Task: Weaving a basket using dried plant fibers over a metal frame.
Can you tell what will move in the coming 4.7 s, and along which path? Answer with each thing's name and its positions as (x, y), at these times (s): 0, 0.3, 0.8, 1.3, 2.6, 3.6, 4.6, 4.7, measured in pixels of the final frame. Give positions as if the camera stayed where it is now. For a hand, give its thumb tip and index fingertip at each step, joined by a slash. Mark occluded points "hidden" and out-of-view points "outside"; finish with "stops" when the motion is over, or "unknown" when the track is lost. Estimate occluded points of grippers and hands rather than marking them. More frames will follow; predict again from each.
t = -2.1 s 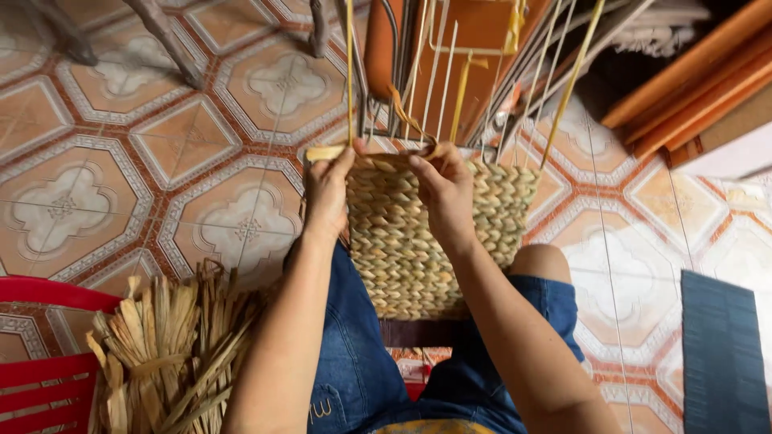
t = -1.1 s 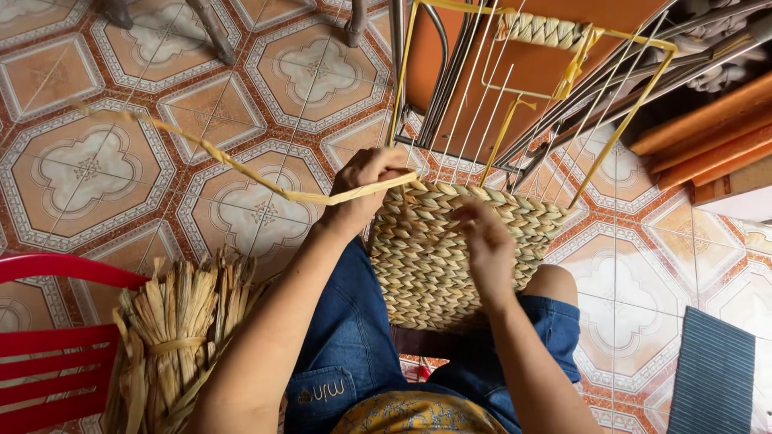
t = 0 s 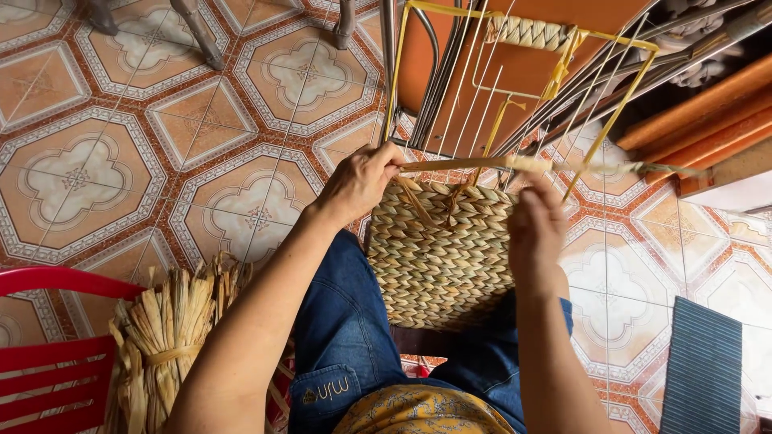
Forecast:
long pale dried fiber strand: (519, 164) (502, 164) (521, 208) (487, 191) (499, 191) (499, 191) (433, 193) (519, 238)
short brown dried fiber strand: (422, 210) (422, 210) (422, 210) (422, 210) (412, 213) (470, 147) (463, 157) (461, 166)
left hand: (394, 164)/(393, 162) (397, 165)/(400, 155) (398, 165)/(410, 166) (405, 160)/(403, 155) (415, 155)/(405, 150) (414, 167)/(415, 161) (422, 166)/(423, 161) (422, 169)/(422, 165)
right hand: (526, 195)/(521, 177) (412, 170)/(412, 143) (423, 173)/(435, 160) (492, 161)/(468, 171) (410, 212)/(412, 210) (434, 171)/(431, 160) (474, 179)/(465, 184) (469, 191)/(448, 185)

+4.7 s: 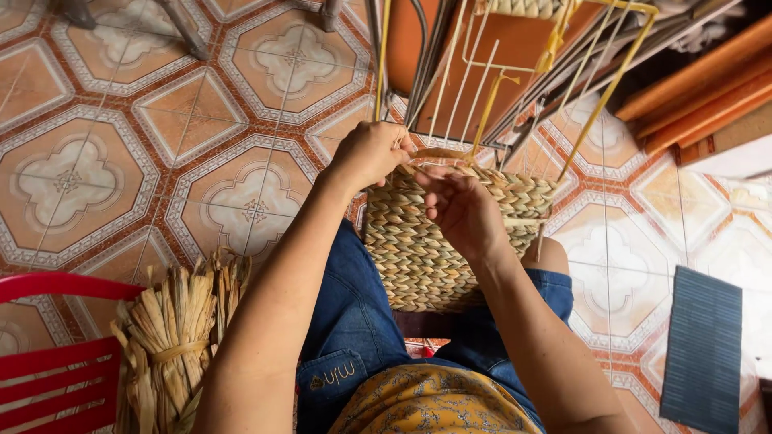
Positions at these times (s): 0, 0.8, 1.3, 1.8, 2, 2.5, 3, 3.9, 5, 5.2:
long pale dried fiber strand: (509, 222) (436, 183) (438, 186) (438, 188) (438, 188) (442, 190) (440, 189) (444, 188) (483, 207) (485, 207)
short brown dried fiber strand: (440, 153) (433, 169) (436, 170) (437, 172) (437, 170) (444, 173) (444, 173) (448, 174) (508, 203) (508, 203)
long tan dried fiber strand: hidden hidden hidden hidden hidden (174, 282) (150, 282) (118, 249) hidden hidden
left hand: (407, 157)/(407, 153) (384, 138)/(388, 134) (389, 173)/(376, 173) (195, 241)/(175, 235) (193, 292)/(182, 292) (177, 282)/(172, 285) (161, 283)/(142, 277) (118, 286)/(110, 273) (408, 164)/(404, 153) (409, 160)/(405, 157)
right hand: (455, 177)/(434, 172) (451, 175)/(462, 175) (452, 176)/(463, 175) (455, 180)/(464, 176) (454, 180)/(464, 176) (456, 181)/(465, 177) stops

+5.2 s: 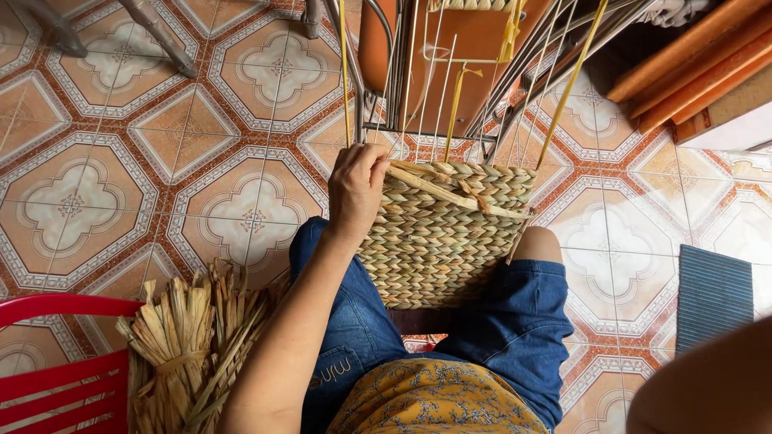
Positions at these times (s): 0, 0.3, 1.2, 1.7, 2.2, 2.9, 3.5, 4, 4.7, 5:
woven basket panel on a yellow metal frame: (440, 193) (439, 192) (434, 195) (416, 204) (441, 197) stops
long pale dried fiber strand: (464, 200) (416, 181) (399, 186) (466, 110) (472, 134) (443, 174) (533, 188) (533, 188) (533, 188) (462, 192)
long tan dried fiber strand: hidden (512, 204) (516, 256) (533, 250) (533, 250) (533, 250) (430, 173) (518, 104) (457, 171) (541, 235)
left hand: (388, 159)/(384, 156) (382, 168)/(379, 164) (388, 151)/(387, 146) (388, 146)/(386, 150) (390, 153)/(390, 135) (407, 153)/(407, 159) (407, 163)/(408, 160) (406, 154)/(402, 147) (420, 150)/(421, 156) (410, 145)/(408, 137)
right hand: (681, 186)/(674, 175) (418, 165)/(418, 156) (415, 195)/(422, 192) (413, 180)/(406, 171) (419, 135)/(418, 130) (453, 178)/(466, 180) (445, 168)/(448, 169) (434, 141)/(430, 148) (466, 180)/(481, 180) (447, 191)/(464, 176)

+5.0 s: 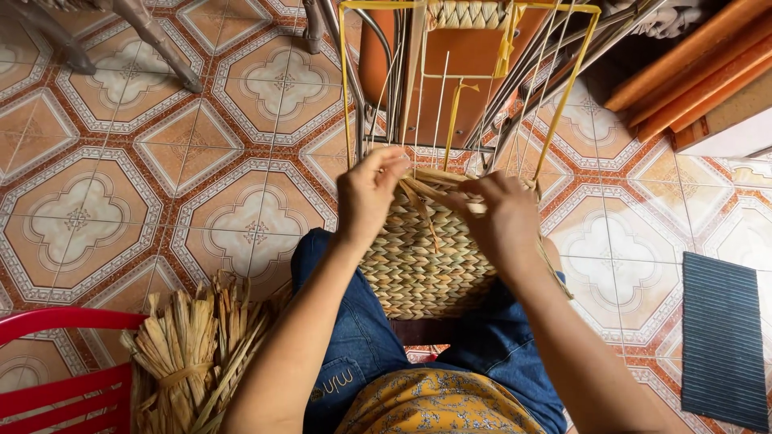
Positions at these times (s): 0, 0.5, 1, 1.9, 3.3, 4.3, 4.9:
woven basket panel on a yellow metal frame: (434, 205) (431, 205) (433, 206) (434, 203) (433, 208) (441, 202) (450, 201)
long pale dried fiber strand: (458, 201) (447, 175) (482, 129) (447, 181) hidden (473, 219) (473, 219)
long tan dried fiber strand: (537, 235) (537, 235) (537, 235) (537, 235) (454, 124) (549, 236) (587, 232)
left hand: (406, 156)/(404, 148) (423, 171)/(428, 169) (413, 165)/(408, 165) (429, 159)/(431, 162) (429, 160)/(425, 164) (442, 129)/(434, 121) (454, 75)/(444, 78)
right hand: (444, 200)/(460, 185) (462, 180)/(458, 174) (442, 177)/(439, 166) (453, 179)/(462, 179) (458, 162)/(456, 142) (573, 230)/(555, 232) (571, 227)/(553, 231)

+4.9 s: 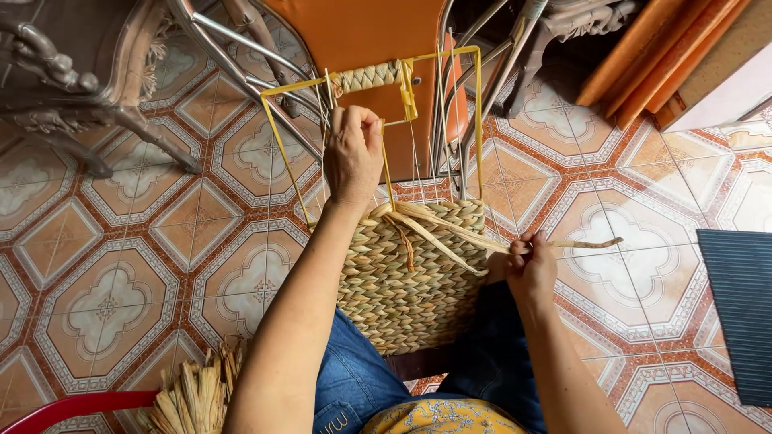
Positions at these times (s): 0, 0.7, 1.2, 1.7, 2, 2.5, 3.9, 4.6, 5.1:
long pale dried fiber strand: (440, 244) (440, 244) (409, 225) (468, 168) (453, 165) (419, 209) (440, 234) (440, 234) (421, 226)
long tan dried fiber strand: (504, 250) (470, 276) (470, 276) (470, 276) (470, 276) (470, 276) (465, 193) (444, 227) (489, 271)
left hand: (379, 120)/(369, 124) (375, 168)/(380, 163) (382, 209)/(401, 202) (407, 200)/(403, 201) (397, 205)/(396, 199) (406, 199)/(412, 199) (410, 204)/(411, 201) (423, 196)/(430, 197) (423, 191)/(415, 183)
right hand: (544, 233)/(526, 240) (499, 249)/(490, 245) (417, 239)/(425, 231) (427, 200)/(424, 193) (416, 192)/(412, 188) (422, 208)/(432, 194) (434, 182)/(430, 175) (475, 211)/(488, 206) (434, 231)/(447, 225)

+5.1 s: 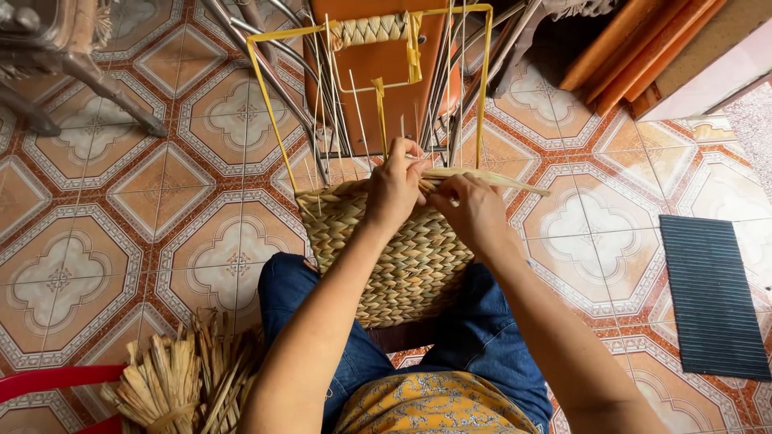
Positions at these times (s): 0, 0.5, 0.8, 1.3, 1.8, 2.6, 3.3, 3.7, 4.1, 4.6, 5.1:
long pale dried fiber strand: (431, 186) (451, 134) (457, 135) (462, 171) (478, 180) (478, 180) (478, 180) (478, 180) (496, 168) (501, 123) (487, 164)
long tan dried fiber strand: (495, 180) (495, 180) (495, 180) (495, 180) (454, 185) (537, 138) (476, 169) (489, 167) (492, 178) (496, 192) (500, 205)
left hand: (424, 157)/(415, 148) (425, 167)/(418, 175) (423, 166)/(424, 162) (436, 169)/(440, 170) (429, 171)/(424, 148) (432, 166)/(431, 164) (454, 161)/(456, 160) (431, 169)/(428, 160) (466, 172)/(465, 173) (446, 161)/(446, 153) (449, 162)/(453, 165)
right hand: (434, 199)/(447, 192) (447, 170)/(446, 162) (455, 148)/(447, 146) (470, 173)/(478, 165) (461, 191)/(468, 179) (459, 153)/(458, 139) (482, 176)/(490, 159) (500, 172)/(502, 167) (495, 176)/(495, 169) (463, 158)/(460, 145) (505, 150)/(492, 144)

